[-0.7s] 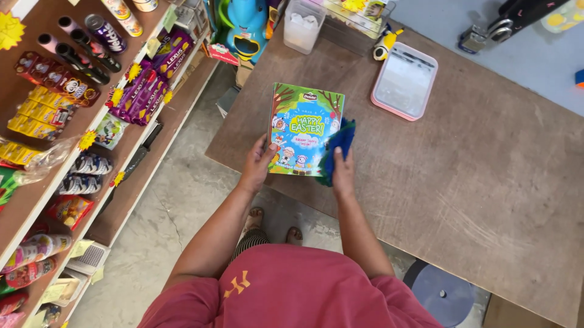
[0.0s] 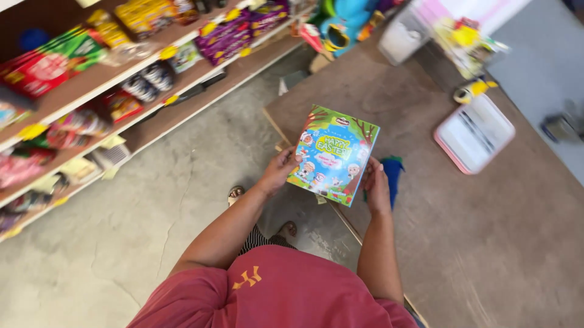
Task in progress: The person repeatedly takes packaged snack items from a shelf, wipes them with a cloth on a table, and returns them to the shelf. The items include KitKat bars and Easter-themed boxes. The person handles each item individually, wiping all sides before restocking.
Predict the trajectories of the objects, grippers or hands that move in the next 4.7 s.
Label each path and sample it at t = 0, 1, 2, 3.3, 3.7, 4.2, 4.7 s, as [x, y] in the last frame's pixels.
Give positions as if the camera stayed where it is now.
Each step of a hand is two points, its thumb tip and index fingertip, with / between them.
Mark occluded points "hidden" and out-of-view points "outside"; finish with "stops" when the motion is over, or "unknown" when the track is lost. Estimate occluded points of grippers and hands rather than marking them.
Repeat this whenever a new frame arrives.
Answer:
Happy Easter box: [333, 155] [61, 164] outside outside stops
left hand: [300, 156]/[302, 149] [44, 187]/[32, 180] outside [42, 170]/[29, 165] [97, 155]/[92, 146] [164, 122]/[160, 112] [176, 99]/[169, 90]
right hand: [380, 163]/[364, 155] [85, 158]/[81, 144] outside [59, 153]/[58, 128] [133, 154]/[144, 134] [196, 125]/[209, 109] [208, 93]/[218, 78]

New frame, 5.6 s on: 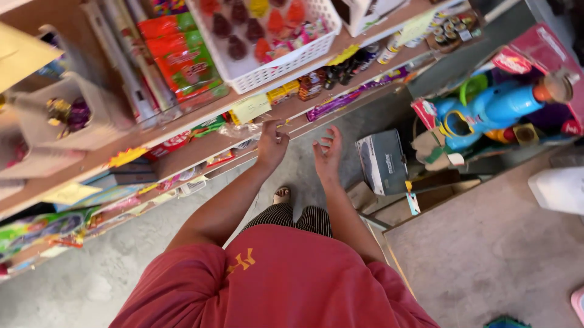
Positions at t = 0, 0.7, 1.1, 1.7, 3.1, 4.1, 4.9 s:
left hand: [286, 135]/[284, 122] [333, 90]/[323, 63] [334, 84]/[321, 65] [310, 95]/[290, 76] [283, 107]/[262, 86] [239, 119]/[231, 107] [242, 120]/[238, 111]
right hand: [314, 142]/[331, 126] [363, 103]/[381, 85] [365, 76]/[380, 54] [349, 79]/[357, 55] [306, 93]/[299, 68] [259, 82]/[264, 75] [263, 91]/[267, 79]

